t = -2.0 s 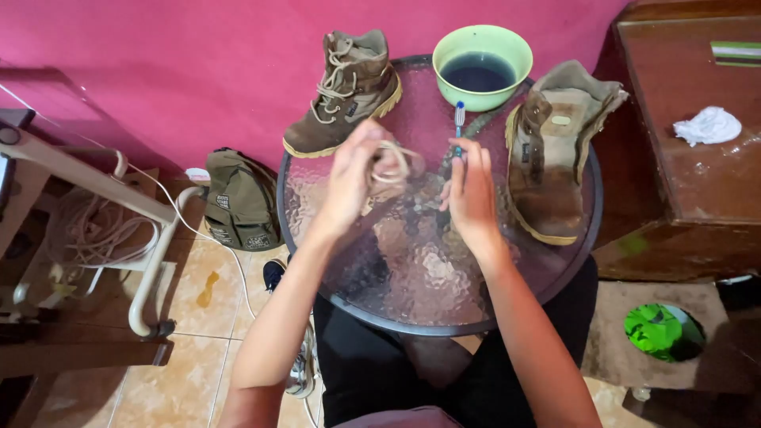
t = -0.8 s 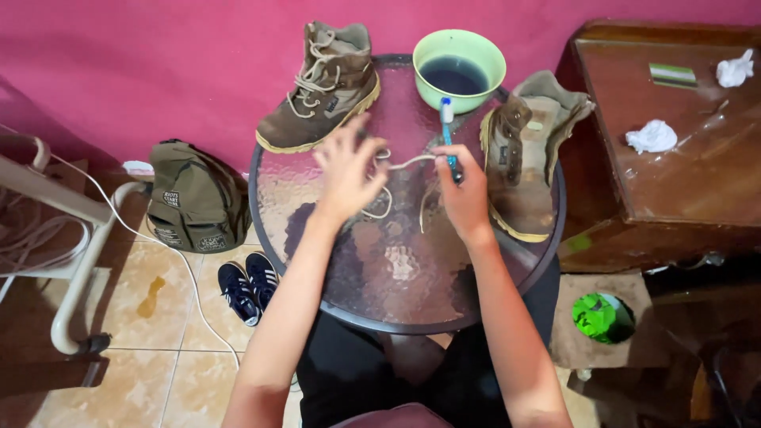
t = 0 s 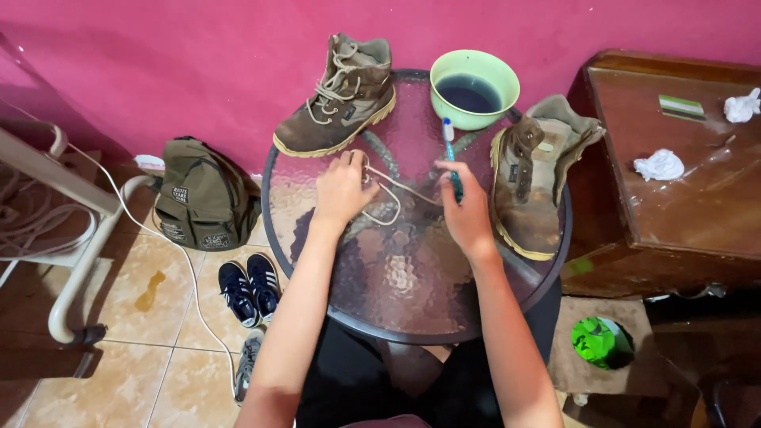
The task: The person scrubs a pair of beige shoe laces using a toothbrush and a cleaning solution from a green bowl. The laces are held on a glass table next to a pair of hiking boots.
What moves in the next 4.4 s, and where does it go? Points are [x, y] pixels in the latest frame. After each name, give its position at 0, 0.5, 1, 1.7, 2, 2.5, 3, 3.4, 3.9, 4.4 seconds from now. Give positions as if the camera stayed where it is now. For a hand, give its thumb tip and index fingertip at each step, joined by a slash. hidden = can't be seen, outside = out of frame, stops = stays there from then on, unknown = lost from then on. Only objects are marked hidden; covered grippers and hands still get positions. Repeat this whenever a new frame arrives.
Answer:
blue toothbrush: [452, 158] [473, 137] [477, 101] [452, 106] [434, 151] [410, 159] [393, 165] [439, 150] [458, 146] [419, 213]
loose beige shoelace: [386, 195] [403, 204] [416, 206] [410, 199] [403, 201] [405, 189] [422, 177] [451, 156] [449, 157] [454, 173]
left hand: [377, 186]/[362, 162] [379, 169]/[385, 163] [408, 218]/[398, 195] [382, 175]/[385, 161] [377, 180]/[388, 152] [373, 161]/[378, 149] [358, 141]/[360, 146] [387, 173]/[393, 169] [391, 181]/[399, 162] [365, 210]/[364, 199]
right hand: [441, 181]/[435, 163] [470, 161]/[476, 146] [481, 105]/[480, 98] [459, 128]/[459, 112] [420, 197]/[435, 190] [399, 216]/[413, 192] [381, 209]/[396, 180] [435, 187]/[444, 183] [446, 184]/[462, 179] [430, 234]/[431, 214]

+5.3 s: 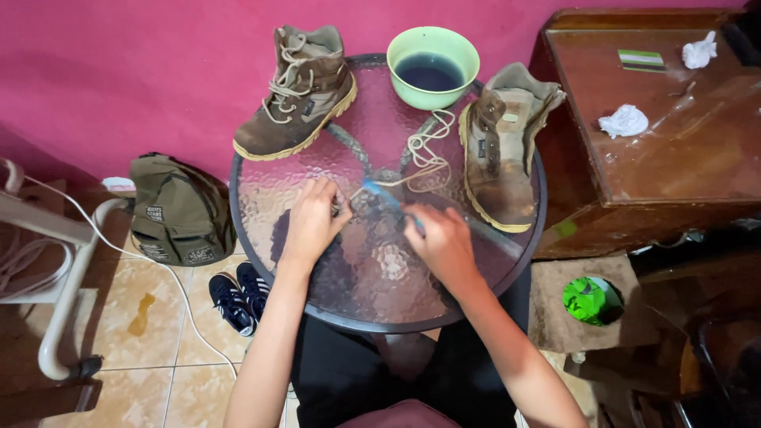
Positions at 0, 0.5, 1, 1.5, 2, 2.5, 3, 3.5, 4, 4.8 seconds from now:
blue toothbrush: [396, 206] [397, 204] [393, 201] [392, 207] [384, 217] [385, 213] [393, 200] [402, 192] [401, 194] [393, 212]
right hand: [409, 221]/[404, 212] [413, 219]/[406, 209] [413, 220]/[407, 210] [411, 227]/[405, 217] [399, 234]/[394, 226] [399, 231]/[392, 222] [412, 220]/[402, 208] [420, 214]/[411, 202] [420, 217]/[411, 202] [406, 225]/[403, 215]

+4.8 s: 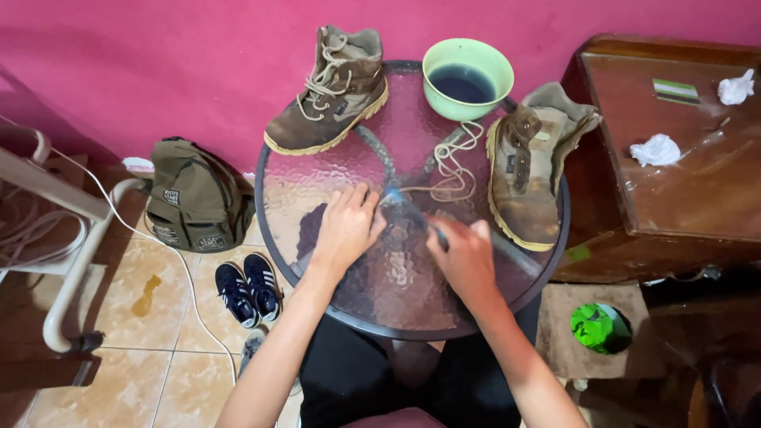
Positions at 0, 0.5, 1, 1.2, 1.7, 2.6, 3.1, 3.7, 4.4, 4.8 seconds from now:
blue toothbrush: [417, 218] [409, 223] [413, 219] [434, 206] [429, 210] [437, 210] [427, 217] [436, 210] [437, 211] [423, 222]
right hand: [430, 232]/[427, 222] [421, 237]/[416, 229] [425, 238]/[421, 225] [443, 227]/[440, 213] [439, 230]/[438, 217] [444, 228]/[440, 216] [435, 232]/[432, 221] [445, 229]/[440, 216] [443, 229]/[441, 218] [428, 238]/[427, 225]

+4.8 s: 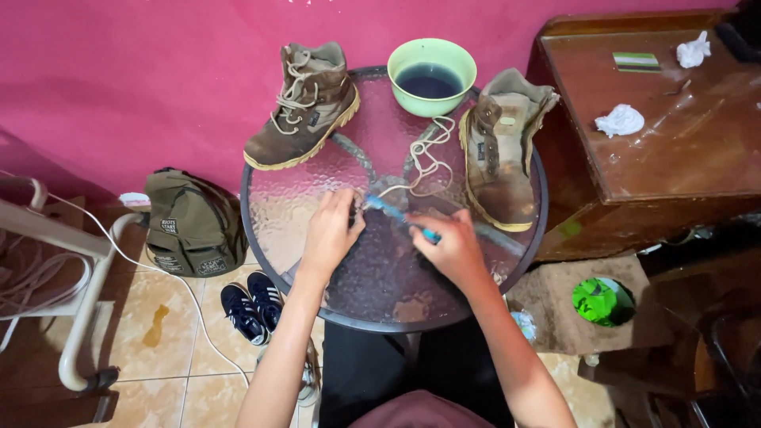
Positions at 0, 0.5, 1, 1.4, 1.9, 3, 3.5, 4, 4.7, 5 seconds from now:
blue toothbrush: [402, 219] [410, 206] [412, 203] [398, 221] [403, 217] [406, 209] [402, 212] [397, 216] [405, 210] [404, 212]
right hand: [409, 234]/[406, 221] [417, 222]/[412, 212] [419, 219]/[413, 210] [410, 237]/[407, 226] [414, 231]/[411, 221] [419, 226]/[415, 217] [418, 227]/[413, 217] [410, 229]/[407, 219] [420, 228]/[415, 217] [419, 229]/[414, 219]

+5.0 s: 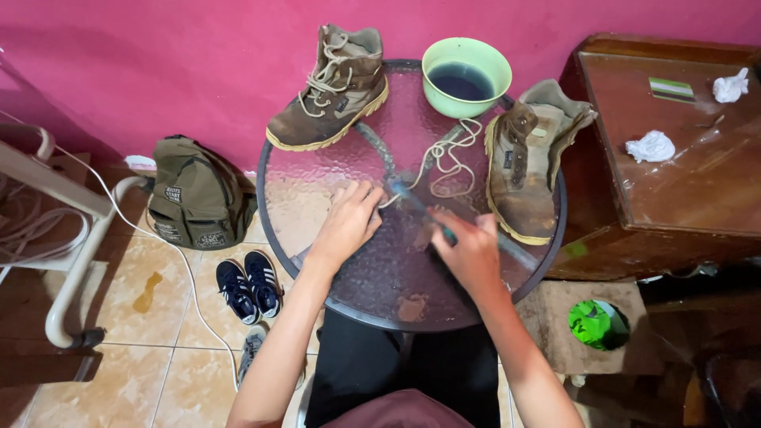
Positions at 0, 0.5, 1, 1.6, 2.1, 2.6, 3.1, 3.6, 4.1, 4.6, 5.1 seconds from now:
blue toothbrush: [424, 212] [429, 208] [420, 196] [417, 207] [418, 206] [429, 192] [431, 193] [418, 206] [428, 195] [424, 196] [417, 208]
left hand: [376, 215]/[378, 206] [378, 214]/[379, 208] [387, 205]/[379, 194] [383, 198]/[373, 194] [384, 204]/[378, 195] [381, 205]/[381, 198] [380, 200]/[383, 192] [388, 196]/[377, 194] [389, 196]/[375, 196] [380, 199]/[374, 192] [378, 204]/[377, 194]
right hand: [437, 230]/[434, 219] [442, 228]/[438, 216] [432, 213]/[430, 196] [431, 225]/[427, 213] [431, 220]/[428, 211] [440, 212]/[436, 202] [443, 210]/[437, 200] [425, 219]/[430, 213] [441, 215]/[436, 203] [436, 215]/[433, 201] [428, 221]/[425, 213]

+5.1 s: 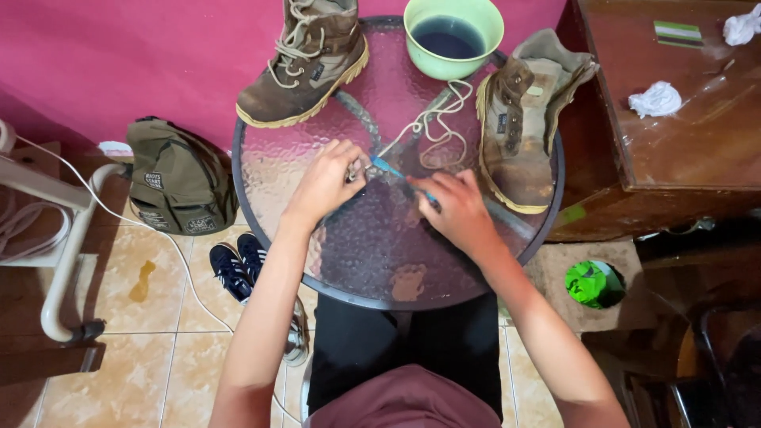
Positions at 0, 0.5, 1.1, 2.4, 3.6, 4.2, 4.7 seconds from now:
blue toothbrush: [405, 181] [422, 160] [427, 158] [425, 159] [423, 162] [426, 160] [417, 164]
right hand: [418, 194]/[414, 185] [433, 177]/[427, 167] [438, 176]/[434, 165] [434, 177]/[431, 165] [434, 177]/[430, 166] [437, 176]/[432, 166] [427, 183]/[424, 169]

